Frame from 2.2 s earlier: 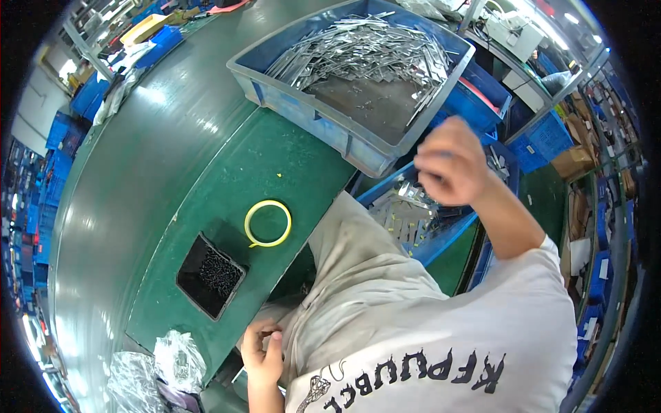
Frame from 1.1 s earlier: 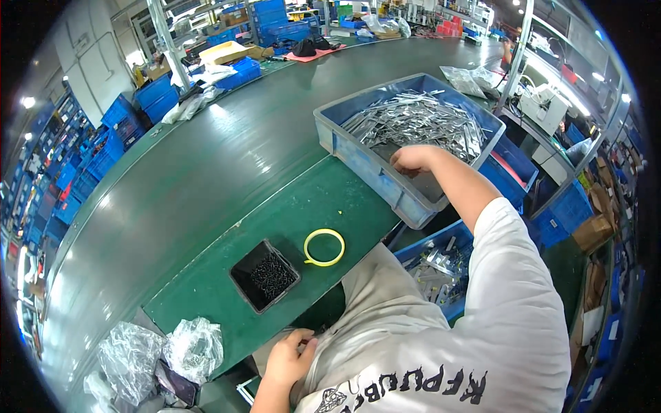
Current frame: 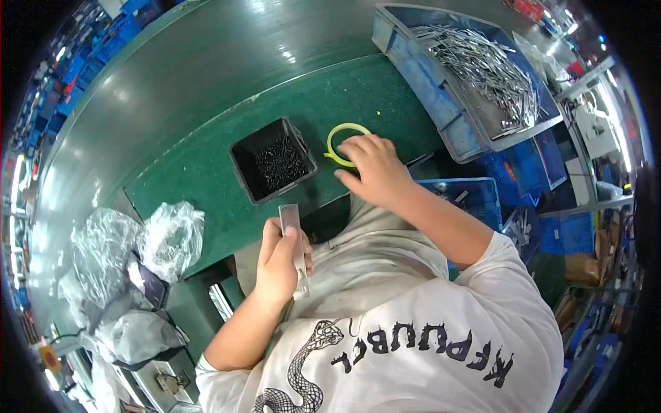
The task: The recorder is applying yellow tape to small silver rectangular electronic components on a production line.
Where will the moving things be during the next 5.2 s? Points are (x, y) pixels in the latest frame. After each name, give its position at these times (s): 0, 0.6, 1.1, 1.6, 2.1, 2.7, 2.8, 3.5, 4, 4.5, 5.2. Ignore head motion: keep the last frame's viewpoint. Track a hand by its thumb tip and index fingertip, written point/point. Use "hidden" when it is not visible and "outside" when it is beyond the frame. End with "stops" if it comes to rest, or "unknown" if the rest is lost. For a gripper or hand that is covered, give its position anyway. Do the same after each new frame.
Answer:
yellow tape roll: (349, 145) (341, 204) (335, 211) (332, 215) (330, 216) (335, 213) (335, 212) (336, 208) (333, 212) (336, 211) (342, 205)
flat silver rectangular strip: (294, 248) (310, 229) (309, 236) (307, 236) (308, 237) (304, 232) (300, 231) (300, 232) (301, 239) (301, 232) (306, 247)
left hand: (288, 226)/(294, 228) (312, 230)/(317, 225) (314, 231)/(320, 238) (314, 228)/(323, 245) (316, 228)/(322, 252) (315, 236)/(305, 218) (310, 232)/(307, 218) (302, 230)/(312, 227) (318, 241)/(308, 236) (308, 228)/(311, 227) (298, 226)/(316, 221)
right hand: (342, 174)/(344, 161) (354, 227)/(356, 216) (346, 230)/(347, 222) (342, 236)/(345, 227) (342, 235)/(343, 228) (344, 233)/(342, 219) (345, 233)/(340, 218) (344, 231)/(337, 213) (343, 232)/(336, 217) (344, 231)/(336, 215) (345, 224)/(332, 206)

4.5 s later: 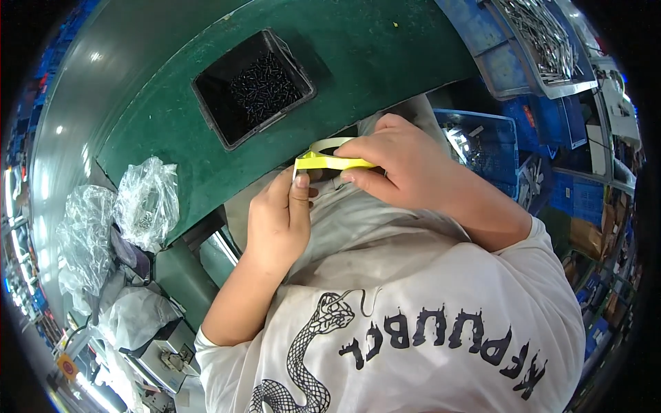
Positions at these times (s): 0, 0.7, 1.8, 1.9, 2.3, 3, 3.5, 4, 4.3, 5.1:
yellow tape roll: (341, 154) (349, 146) (336, 39) (339, 44) (364, 60) stops
flat silver rectangular strip: (295, 180) (302, 200) (304, 117) (300, 115) (264, 169) (389, 195) hidden hidden hidden hidden
left hand: (304, 175)/(309, 170) (290, 174)/(314, 164) (268, 58)/(274, 83) (265, 61)/(274, 84) (213, 119)/(249, 137) (416, 190)/(418, 159) (308, 199)/(306, 188) (296, 188)/(287, 182) (311, 194)/(303, 185) (323, 203)/(312, 193)
right hand: (352, 177)/(341, 157) (353, 168)/(336, 145) (323, 61)/(304, 56) (335, 73)/(314, 66) (368, 148)/(351, 117) (379, 216)/(372, 204) (519, 156)/(525, 151) (432, 8)/(432, 12) (439, 17)/(434, 18) outside

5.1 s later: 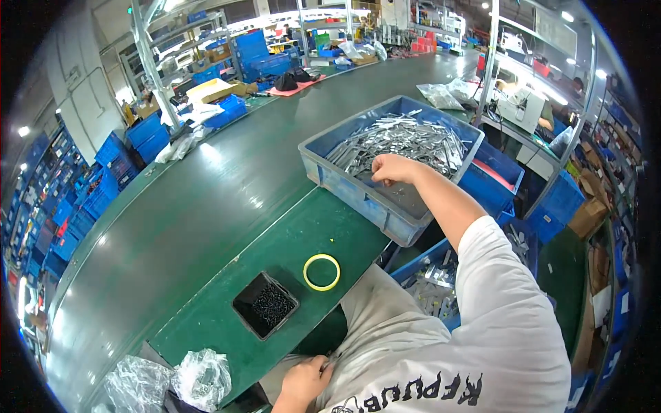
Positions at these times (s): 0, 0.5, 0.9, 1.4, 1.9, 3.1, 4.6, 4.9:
yellow tape roll: (321, 273) (321, 273) (321, 273) (322, 273) (324, 338) (309, 353) (306, 355) (312, 339)
flat silver rectangular strip: hidden (349, 231) (351, 371) (323, 359) (293, 362) (291, 361) (280, 363) (276, 368)
left hand: (332, 365)/(324, 362) (343, 364)/(339, 355) (357, 380)/(339, 362) (340, 365)/(330, 364) (325, 362)/(316, 354) (314, 356)/(315, 358) (303, 357)/(309, 359) (307, 357)/(298, 355)
right hand: (373, 178)/(374, 176) (381, 231)/(391, 219) (356, 365)/(354, 356) (331, 287)/(327, 282) (343, 360)/(335, 355) (334, 361)/(332, 374) (334, 365)/(327, 374) (337, 360)/(326, 360)

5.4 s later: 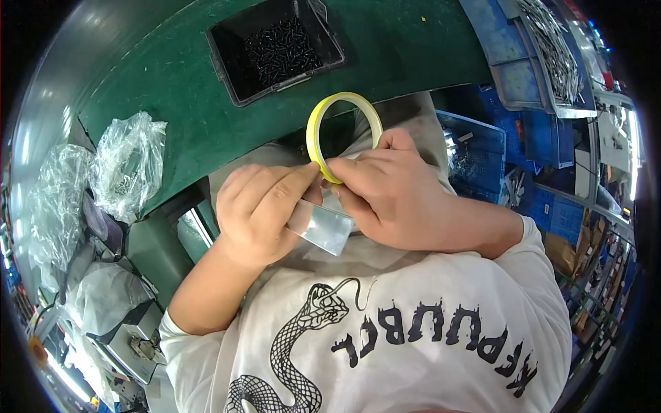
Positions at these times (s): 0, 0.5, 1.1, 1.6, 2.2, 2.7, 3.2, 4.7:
yellow tape roll: (345, 137) (345, 145) (342, 155) (357, 143) (366, 153) (378, 145) (380, 144) (372, 123)
flat silver rectangular strip: (316, 225) (334, 220) (336, 234) (322, 226) (303, 148) (317, 162) (317, 162) (305, 151)
left hand: (307, 190)/(309, 165) (308, 190)/(308, 175) (315, 201)/(306, 184) (320, 208)/(321, 196) (301, 154)/(308, 160) (320, 168)/(317, 177) (324, 176)/(313, 178) (318, 170)/(302, 155)
right hand: (350, 191)/(330, 168) (339, 203)/(326, 174) (336, 214)/(324, 186) (343, 191)/(332, 165) (344, 162)/(344, 154) (348, 148)/(351, 145) (347, 147)/(352, 144) (364, 151)/(338, 128)

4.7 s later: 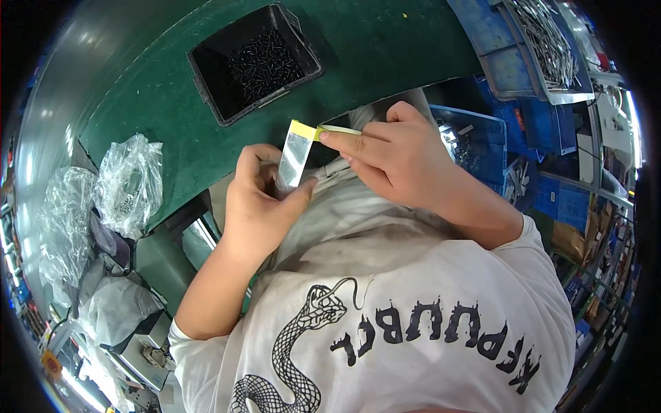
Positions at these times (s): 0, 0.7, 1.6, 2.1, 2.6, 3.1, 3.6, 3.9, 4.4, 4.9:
yellow tape roll: (349, 131) (352, 124) (371, 118) (366, 38) (330, 22) (359, 38) (352, 34) stops
flat silver rectangular strip: (294, 161) (290, 156) (302, 166) (309, 137) (298, 100) (283, 98) (341, 160) (447, 175) hidden hidden
left hand: (309, 178)/(292, 165) (283, 162)/(298, 169) (310, 181)/(312, 154) (294, 67)/(301, 86) (279, 27)/(278, 58) (248, 52)/(270, 54) (397, 145)/(381, 140) (371, 206)/(377, 145) (302, 189)/(301, 180) (293, 182)/(290, 174)
right hand: (351, 156)/(323, 137) (360, 151)/(325, 127) (368, 151)/(341, 136) (372, 76)/(328, 61) (337, 37)/(309, 36) (361, 87)/(339, 59) (355, 210)/(340, 188) (436, 170)/(428, 159) (529, 43)/(526, 42) (468, 41)/(461, 47)

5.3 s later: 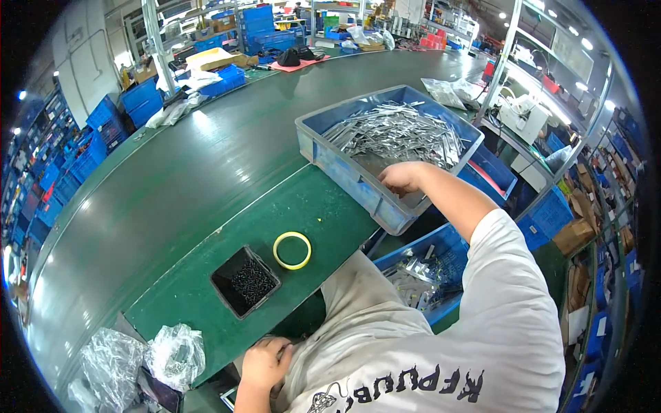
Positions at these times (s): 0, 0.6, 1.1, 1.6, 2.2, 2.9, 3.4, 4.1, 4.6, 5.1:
yellow tape roll: (292, 251) (292, 251) (292, 251) (292, 251) (292, 251) (300, 267) (316, 316) (310, 326) stops
flat silver rectangular strip: hidden (377, 160) (380, 164) (381, 144) (267, 344) (273, 346) (284, 348) (289, 357) stops
left hand: (291, 347)/(287, 344) (297, 349)/(292, 347) (296, 349)/(292, 346) (299, 350)/(296, 346) (257, 338)/(271, 334) (287, 339)/(287, 340) (308, 349)/(297, 344) (311, 353)/(300, 348) stops
right hand: (378, 191)/(377, 193) (377, 164)/(381, 164) (385, 159)/(391, 157) (391, 150)/(396, 144) (294, 299)/(295, 295) (313, 287)/(315, 275) (335, 335)/(332, 327) (334, 349)/(326, 342) stops

